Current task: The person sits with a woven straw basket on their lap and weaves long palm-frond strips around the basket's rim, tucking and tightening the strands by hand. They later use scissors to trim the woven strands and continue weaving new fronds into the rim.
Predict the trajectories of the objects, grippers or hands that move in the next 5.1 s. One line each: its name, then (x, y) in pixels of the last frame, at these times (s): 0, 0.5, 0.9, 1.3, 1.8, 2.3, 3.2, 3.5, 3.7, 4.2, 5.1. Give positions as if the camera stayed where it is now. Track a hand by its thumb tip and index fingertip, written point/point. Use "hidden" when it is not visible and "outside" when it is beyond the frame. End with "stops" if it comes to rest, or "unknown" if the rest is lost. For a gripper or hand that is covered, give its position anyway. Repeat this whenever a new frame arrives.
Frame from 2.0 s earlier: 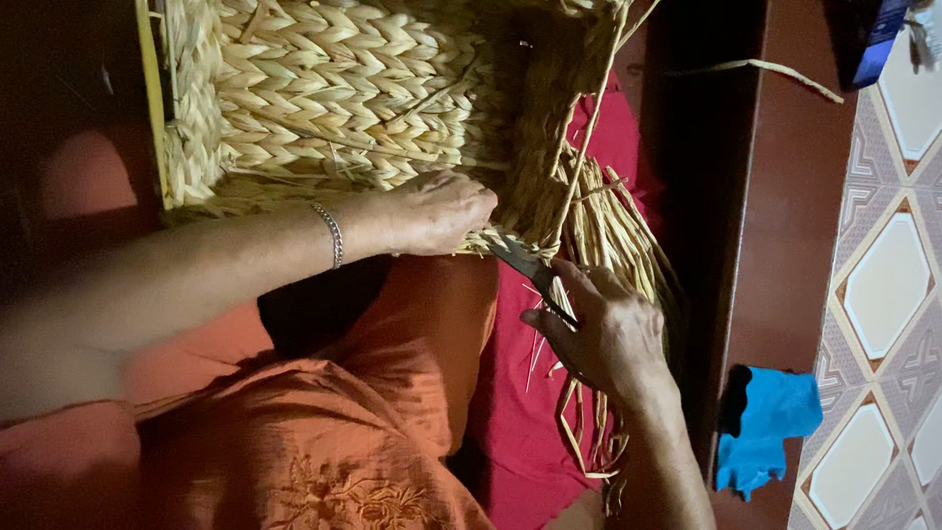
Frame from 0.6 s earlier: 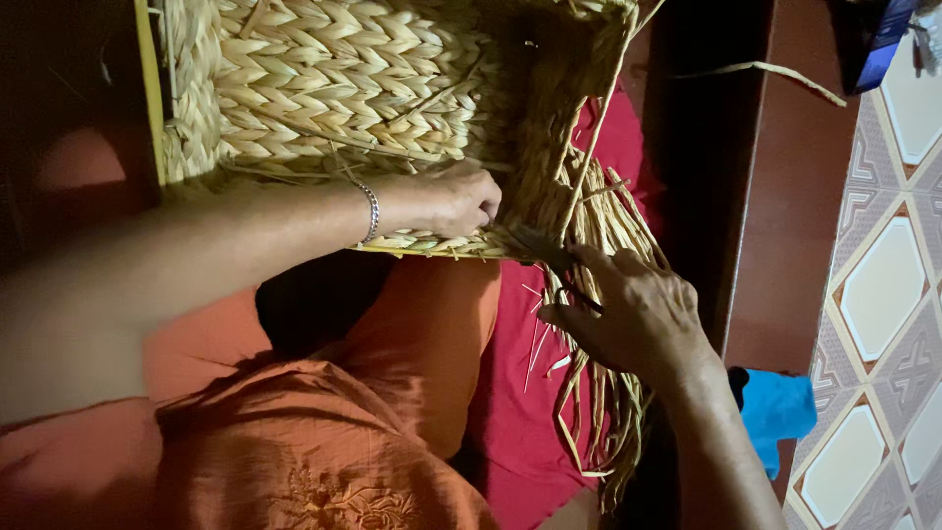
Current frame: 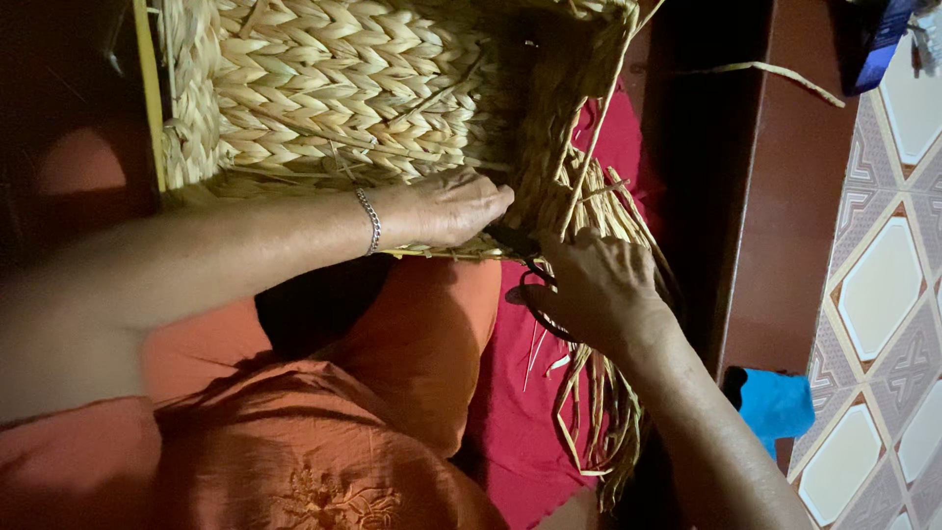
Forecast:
woven straw basket: (383, 115) (389, 111) (402, 98) (389, 51) (387, 55) (388, 71) (394, 51) (413, 61) (412, 61) (414, 61) (383, 51)
black metal scissors: (536, 265) (550, 261) (588, 334) (531, 336) (561, 309) (548, 322) (417, 216) (410, 216) (400, 216) (467, 206) (369, 230)
left hand: (511, 207)/(503, 204) (497, 172)/(499, 182) (277, 67)/(281, 67) (150, 5)/outside outside outside (344, 171)/(337, 174) (333, 180)/(335, 184) (321, 173)/(316, 180) (249, 176)/(257, 192) (248, 199)/(242, 150)
right hand: (519, 299)/(539, 238) (540, 293)/(554, 250) (580, 323)/(584, 310) (509, 332)/(524, 324) (552, 308)/(554, 303) (546, 322)/(540, 323) (407, 246)/(410, 181) (403, 239)/(392, 201) (409, 239)/(396, 214) (460, 256)/(454, 167) (359, 273)/(351, 194)

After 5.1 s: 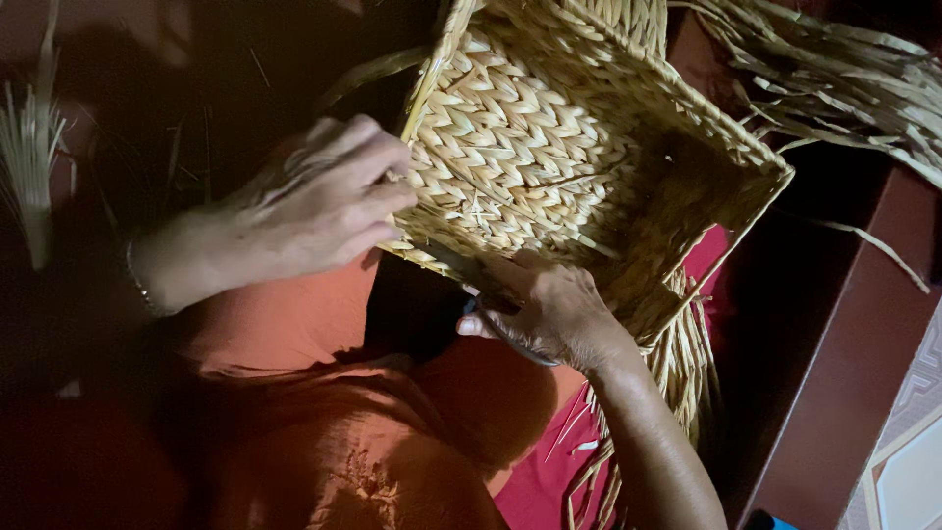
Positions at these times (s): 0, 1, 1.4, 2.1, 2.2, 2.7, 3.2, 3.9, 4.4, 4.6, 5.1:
woven straw basket: (571, 165) (569, 161) (571, 160) (572, 164) (571, 162) (572, 160) (561, 184) (531, 183) (521, 178) (523, 177) (532, 177)
black metal scissors: (486, 291) (483, 290) (469, 277) (472, 279) (468, 275) (597, 232) (657, 436) (643, 420) (658, 416) (669, 421) (637, 369)
left hand: (398, 234)/(414, 197) (390, 258)/(399, 232) (389, 261)/(399, 231) (389, 262)/(395, 233) (389, 263)/(397, 232) (389, 259)/(394, 228) (420, 288)/(431, 274) (593, 301)/(563, 304) (607, 319)/(598, 309) (609, 318)/(601, 309) (635, 348)/(572, 331)
right hand: (467, 327)/(478, 255) (458, 313)/(470, 251) (462, 305)/(481, 274) (440, 317)/(472, 256) (433, 308)/(461, 255) (591, 265)/(589, 244) (669, 438)/(637, 434) (653, 453)/(635, 384) (609, 431)/(669, 392) (636, 413)/(682, 384) (638, 362)/(631, 343)

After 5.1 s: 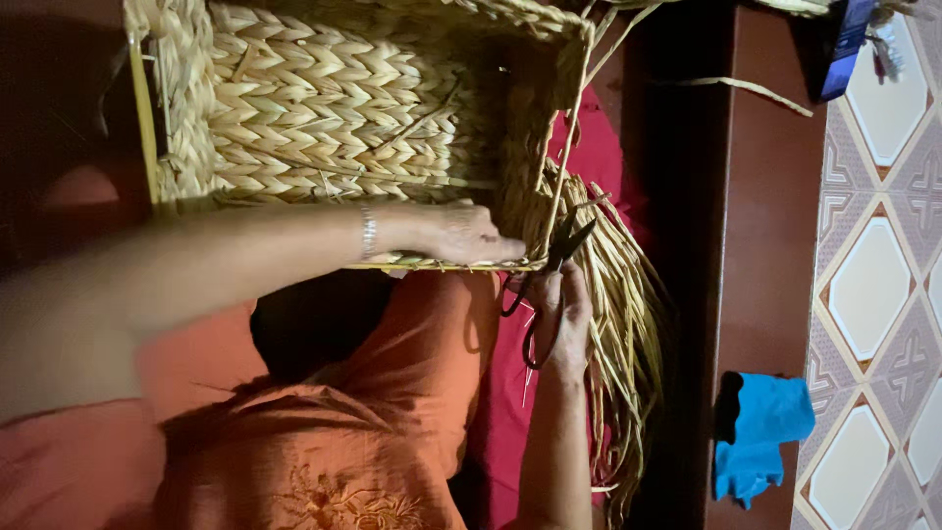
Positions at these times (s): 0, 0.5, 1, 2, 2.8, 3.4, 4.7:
woven straw basket: (361, 125) (367, 97) (384, 41) (338, 9) (313, 83) (332, 153) (334, 157)
black metal scissors: (549, 277) (560, 326) (519, 430) (523, 449) (522, 438) (523, 456) (523, 456)
left hand: (534, 257)/(479, 265) (397, 235)/(396, 206) (437, 189)/(420, 167) (435, 149)/(415, 124) (438, 219)/(412, 227) (389, 285)/(391, 253) (348, 296)/(360, 244)
right hand: (552, 270)/(544, 255) (539, 326)/(557, 313) (518, 395)/(538, 385) (511, 409)/(532, 392) (503, 414)/(529, 396) (538, 385)/(544, 387) (558, 289)/(580, 279)

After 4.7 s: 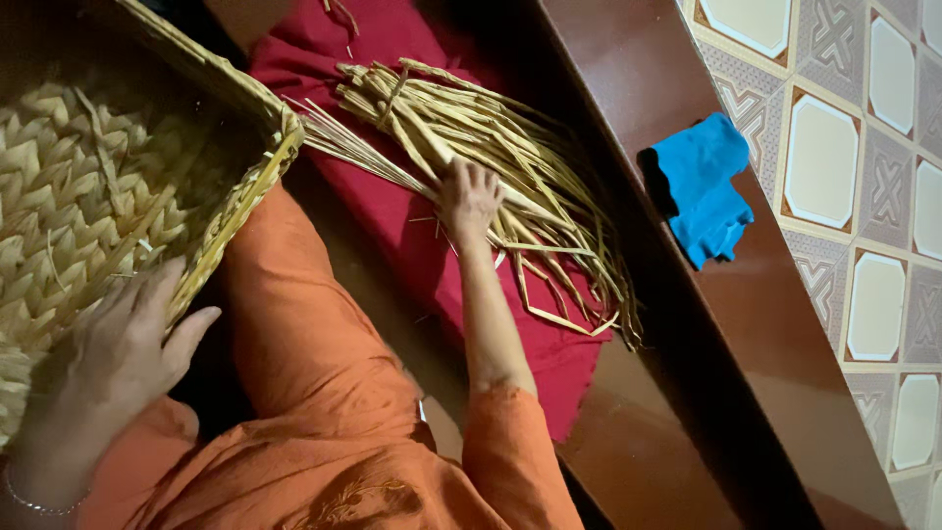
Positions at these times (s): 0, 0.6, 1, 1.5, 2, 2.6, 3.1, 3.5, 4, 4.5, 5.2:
woven straw basket: (96, 191) (103, 191) (101, 191) (103, 190) (67, 177) stops
black metal scissors: (479, 335) (479, 335) (479, 335) (479, 335) (479, 335) (479, 335) (479, 335) (479, 335) (479, 312) (484, 320) (451, 334)
long wide straw strip: hidden hidden hidden (529, 189) (494, 152) (167, 230) (121, 262) (125, 265) (149, 256) (151, 268) (174, 253)
left hand: (210, 308)/(175, 255) (218, 313)/(183, 260) (215, 319)/(182, 265) (222, 314)/(187, 256) (247, 286)/(214, 235) outside unknown
right hand: (442, 171)/(453, 148) (427, 198)/(435, 190) (482, 167)/(496, 156) (540, 184)/(552, 186) (527, 210)/(526, 204) (335, 234)/(325, 216) (395, 197)/(397, 186) (467, 243)/(471, 245) (474, 313)/(489, 294) (483, 329)/(498, 312) (456, 306)/(437, 296)

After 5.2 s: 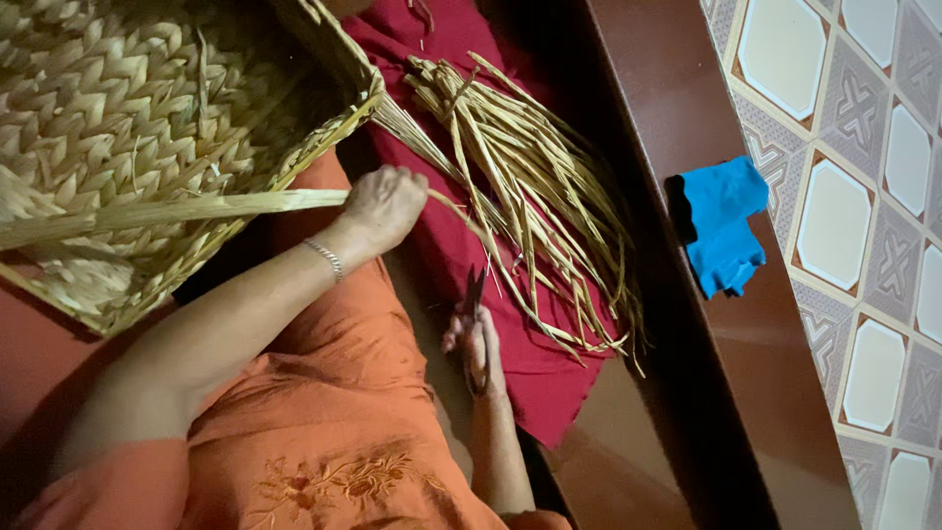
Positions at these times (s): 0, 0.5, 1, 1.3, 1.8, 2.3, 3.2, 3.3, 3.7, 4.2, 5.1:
black metal scissors: (473, 324) (482, 270) (488, 257) (508, 251) (471, 262) stops
long wide straw strip: (228, 206) (252, 219) (246, 222) (233, 225) (184, 203) (195, 152) (271, 181) (275, 179) (281, 172) (291, 173) (293, 202)
left hand: (426, 178)/(425, 172) (456, 199)/(441, 206) (464, 199)/(445, 202) (428, 204)/(446, 179) (329, 277)/(330, 254) (100, 208)/(95, 165) (214, 191)/(208, 183) (222, 196)/(217, 196) (234, 191)/(236, 199) (241, 193)/(244, 190) (228, 203)/(233, 199)
right hand: (476, 304)/(458, 292) (489, 258)/(461, 239) (503, 235)/(468, 230) (491, 246)/(527, 235) (445, 219)/(450, 201) (342, 204)/(338, 190) (250, 198)/(238, 172) (235, 190)/(226, 165) (210, 176)/(194, 158) (235, 187)/(218, 171) (257, 200)/(254, 203)

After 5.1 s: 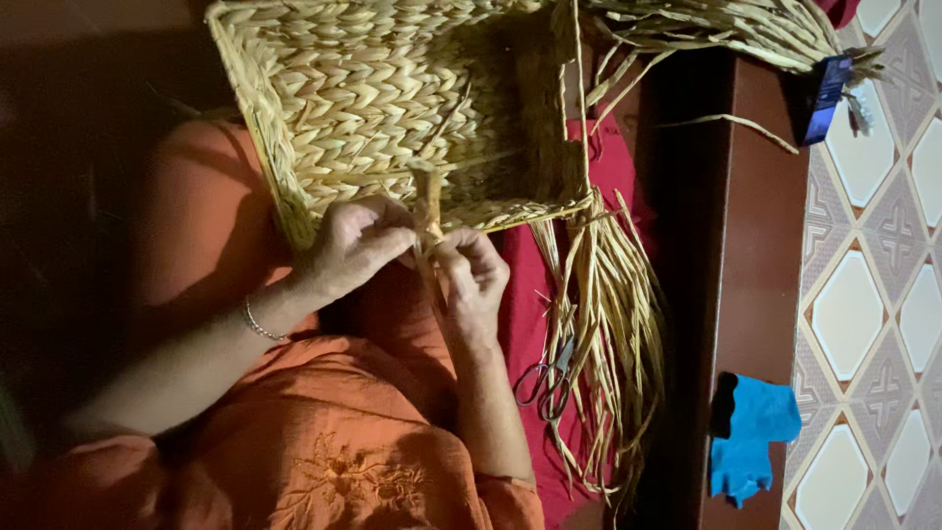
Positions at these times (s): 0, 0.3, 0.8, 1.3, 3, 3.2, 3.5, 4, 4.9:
long wide straw strip: (431, 243) (438, 237) (440, 240) (446, 244) hidden (274, 113) (280, 234) (416, 266) (493, 293)
thin straw strip: hidden hidden hidden hidden (600, 332) (571, 306) stops
right hand: (441, 247)/(438, 249) (449, 252)/(446, 249) (438, 252)/(449, 232) (449, 245)/(452, 247) (669, 399)/(652, 393) (579, 337)/(567, 335) (428, 290)/(419, 236) (497, 257)/(493, 238) (585, 254)/(562, 258)

